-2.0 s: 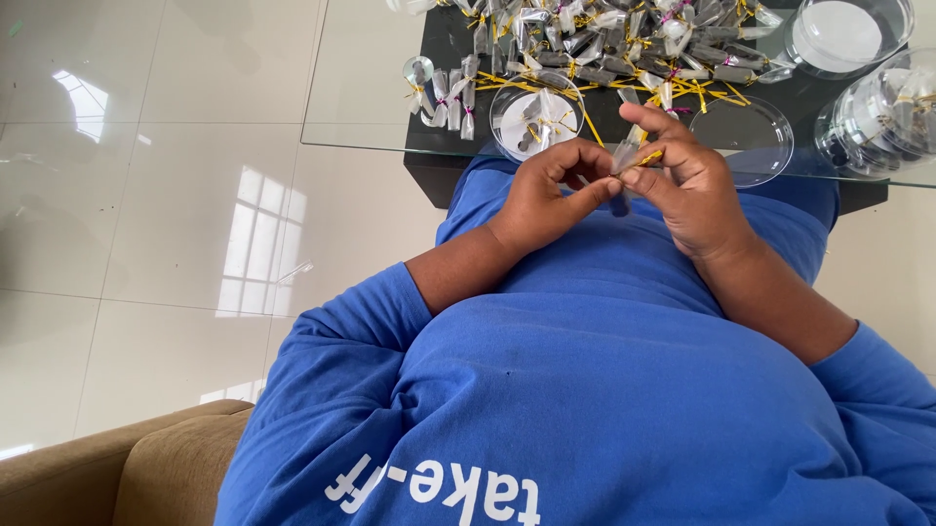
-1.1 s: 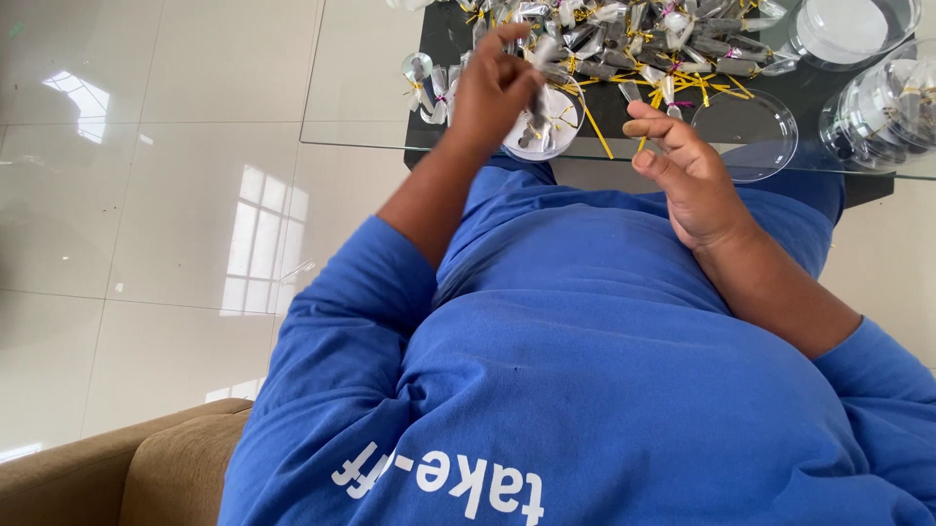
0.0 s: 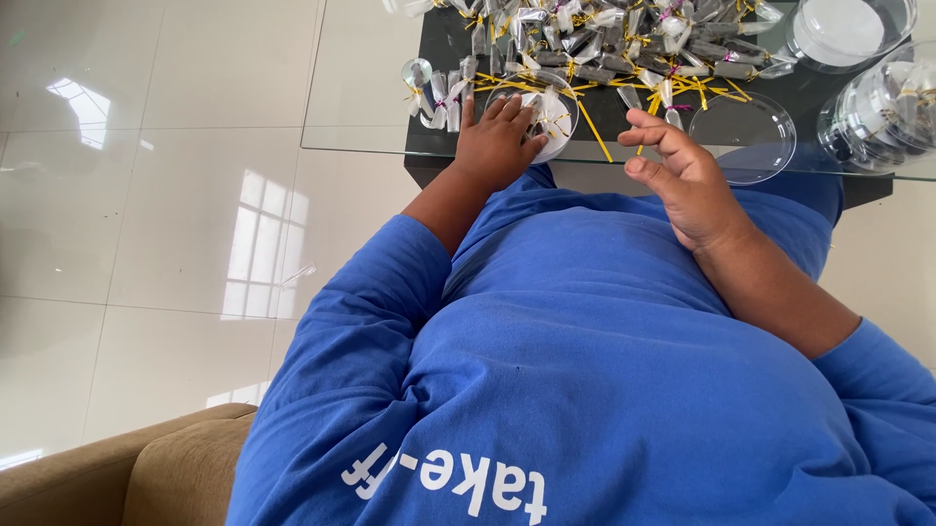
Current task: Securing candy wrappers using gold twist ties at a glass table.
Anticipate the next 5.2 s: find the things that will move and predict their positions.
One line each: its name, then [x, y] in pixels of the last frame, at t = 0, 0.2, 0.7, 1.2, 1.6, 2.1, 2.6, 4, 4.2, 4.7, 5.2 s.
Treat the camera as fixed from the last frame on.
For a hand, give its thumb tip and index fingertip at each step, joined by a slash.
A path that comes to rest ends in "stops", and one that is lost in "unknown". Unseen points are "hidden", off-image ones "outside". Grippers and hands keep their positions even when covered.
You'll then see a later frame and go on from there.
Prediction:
dark candy in clear wrapper with gold tie: hidden hidden hidden hidden hidden hidden [586, 112] [584, 158] [592, 167] [599, 179] [530, 103]
round clear plastic tub with white liner and candies: [532, 121] [533, 119] [541, 120] [570, 126] stops
left hand: [545, 137]/[534, 108] [555, 161]/[539, 109] [559, 163]/[549, 102] [530, 86]/[522, 47] [512, 79]/[533, 49] [506, 63]/[510, 60] [574, 101]/[585, 100] [584, 164]/[565, 178] [595, 166]/[580, 179] [603, 170]/[600, 181] [529, 95]/[523, 89]
right hand: [630, 164]/[624, 142] [635, 162]/[627, 139] [632, 163]/[625, 140] [636, 170]/[630, 147] [653, 177]/[647, 156] [639, 179]/[631, 160] [630, 167]/[631, 133] [656, 138]/[651, 142] [623, 168]/[627, 132] [620, 158]/[622, 159] [663, 135]/[663, 136]

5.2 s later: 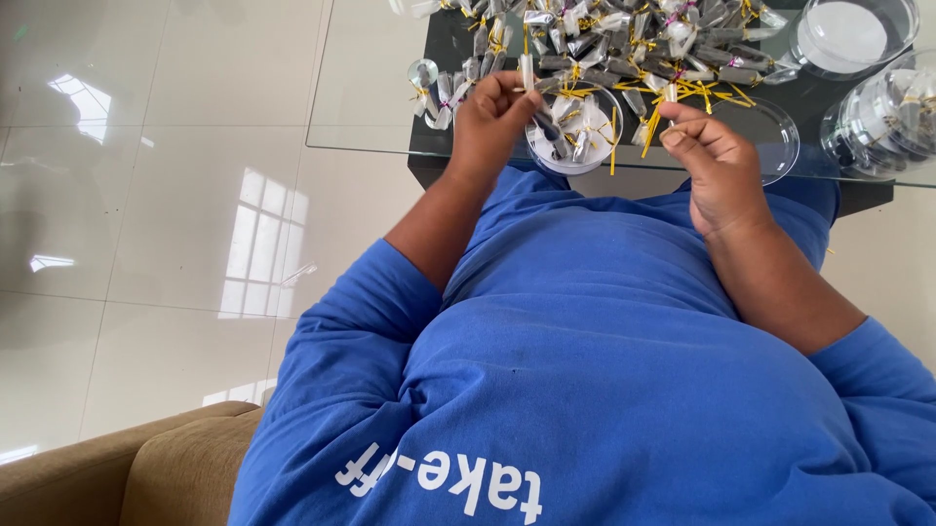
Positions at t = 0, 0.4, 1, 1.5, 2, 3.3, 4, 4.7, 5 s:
dark candy in clear wrapper with gold tie: [537, 102] [568, 123] [584, 126] [564, 131] [564, 131] hidden hidden hidden hidden
dark candy in clear wrapper with gold tie: hidden hidden hidden hidden hidden [619, 159] [602, 167] [619, 156] [621, 168]
left hand: [536, 95]/[530, 89] [576, 112]/[574, 91] [589, 118]/[592, 95] [574, 116]/[563, 71] [473, 93]/[473, 79] [629, 152]/[626, 156] [620, 166]/[613, 169] [601, 153]/[614, 118] [579, 133]/[619, 131]
right hand: [668, 137]/[668, 137] [646, 152]/[638, 148] [653, 158]/[646, 150] [648, 160]/[641, 152] [644, 163]/[636, 156] [648, 152]/[647, 128] [625, 160]/[626, 153] [635, 159]/[636, 154] [630, 165]/[642, 164]

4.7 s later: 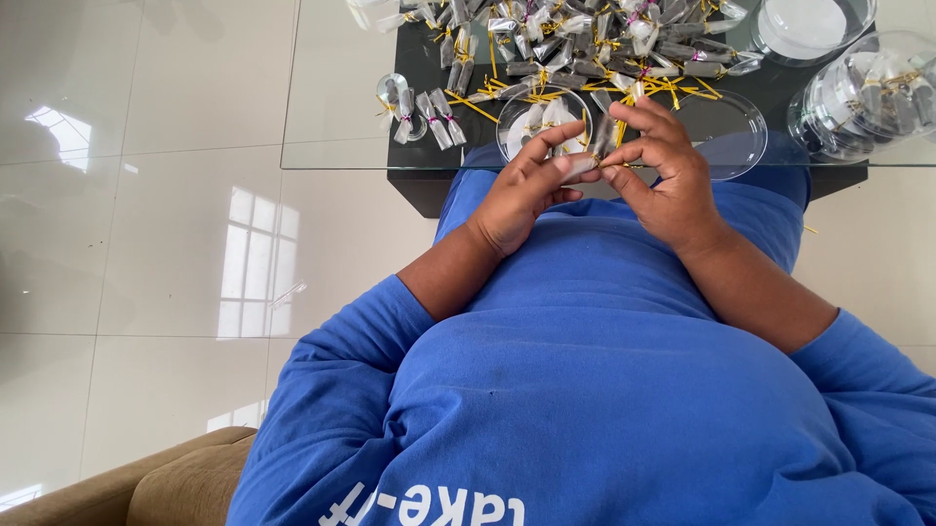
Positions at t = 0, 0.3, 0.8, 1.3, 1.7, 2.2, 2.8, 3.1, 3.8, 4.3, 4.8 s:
dark candy in clear wrapper with gold tie: [588, 162] [590, 174] [587, 165] [578, 164] [574, 158] [568, 163] [567, 172] [565, 174] [556, 136] [531, 91] [548, 113]
left hand: [570, 161]/[581, 124] [545, 144]/[586, 139] [562, 163]/[595, 159] [584, 182]/[578, 191] [580, 166]/[577, 182] [586, 176]/[572, 173] [585, 179]/[579, 180] [585, 181]/[578, 184] [575, 155]/[569, 155] [541, 115]/[536, 98] [549, 116]/[543, 80]
right hand: [603, 165]/[604, 160] [600, 170]/[611, 169] [601, 163]/[603, 162] [594, 176]/[599, 173] [593, 175]/[596, 169] [594, 174]/[600, 165] [600, 177]/[600, 180] [632, 145]/[631, 154] [609, 161]/[611, 161] [612, 168]/[606, 164] [605, 172]/[598, 167]

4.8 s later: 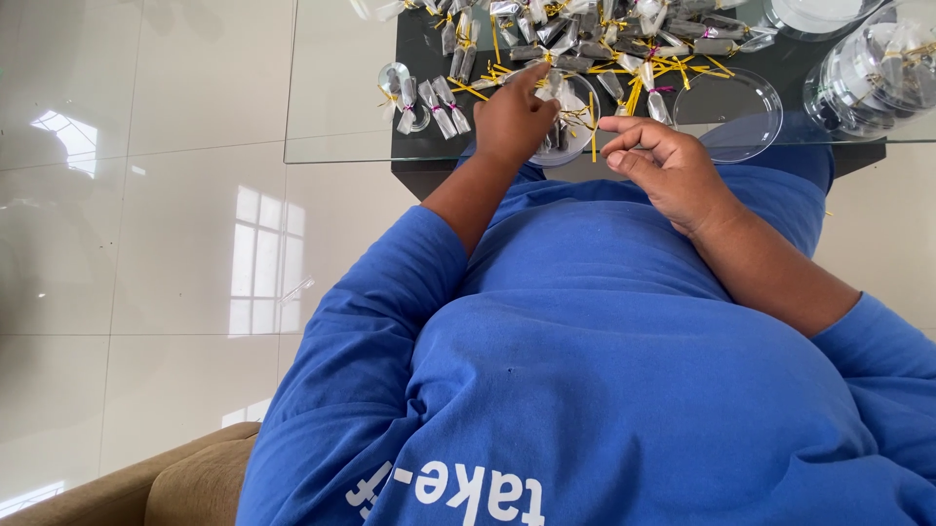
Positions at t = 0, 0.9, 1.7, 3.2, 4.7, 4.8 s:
left hand: [553, 102]/[545, 65] [573, 141]/[569, 137] [570, 162]/[570, 131] [428, 87]/[394, 66] [461, 106]/[429, 73] [464, 108]/[434, 72]
right hand: [611, 157]/[604, 153] [609, 160]/[605, 154] [606, 163]/[602, 154] [702, 68]/[704, 60] outside [609, 12]/[612, 3]

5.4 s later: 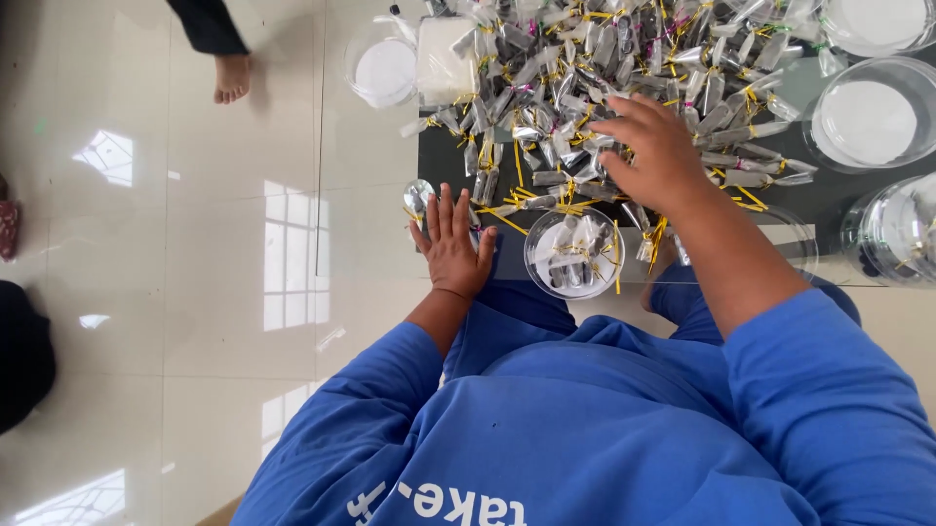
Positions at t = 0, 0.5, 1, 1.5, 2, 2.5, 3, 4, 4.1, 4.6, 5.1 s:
silver-wrapped candy with gold tie: hidden hidden hidden hidden hidden hidden [640, 234] [683, 520] [686, 525] [679, 524] outside
left hand: [491, 228]/[465, 193] [486, 221]/[452, 190] [486, 220]/[452, 190] [487, 219]/[460, 189] [489, 221]/[464, 192] [486, 218]/[460, 189] [554, 265]/[524, 228] outside/[688, 516] outside/[687, 509] outside/[680, 525] outside
right hand: [603, 154]/[593, 123] [644, 93]/[646, 95] [641, 104]/[640, 111] [598, 152]/[584, 143] [592, 163]/[600, 152] [582, 149]/[593, 142] [657, 229]/[650, 243] outside/[697, 519] outside outside outside

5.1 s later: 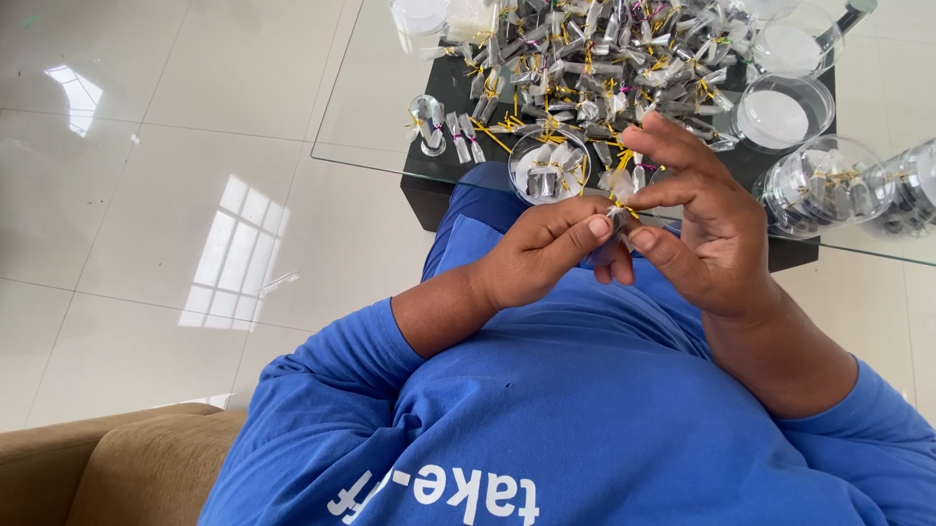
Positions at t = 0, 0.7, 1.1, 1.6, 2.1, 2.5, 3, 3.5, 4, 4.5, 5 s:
silver-wrapped candy with gold tie: [619, 213] [619, 228] [624, 234] [619, 241] [615, 221] [604, 203] [615, 218] [615, 220] [598, 218] [609, 208] [602, 205]
left hand: [605, 222]/[622, 255] [604, 235]/[630, 259] [613, 247]/[618, 231] [609, 250]/[611, 221] [606, 237]/[602, 227] [595, 218]/[593, 218] [604, 237]/[601, 223] [603, 232]/[613, 232] [588, 220]/[616, 243] [583, 207]/[581, 190] [591, 222]/[598, 202]
right hand: [638, 227]/[630, 203] [642, 221]/[639, 224] [640, 230]/[625, 217] [634, 239]/[633, 229] [628, 224]/[635, 212] [605, 227]/[608, 224] [632, 219]/[621, 208] [634, 209]/[626, 209] [643, 210]/[620, 204] [634, 210]/[635, 209] [635, 212]/[622, 192]

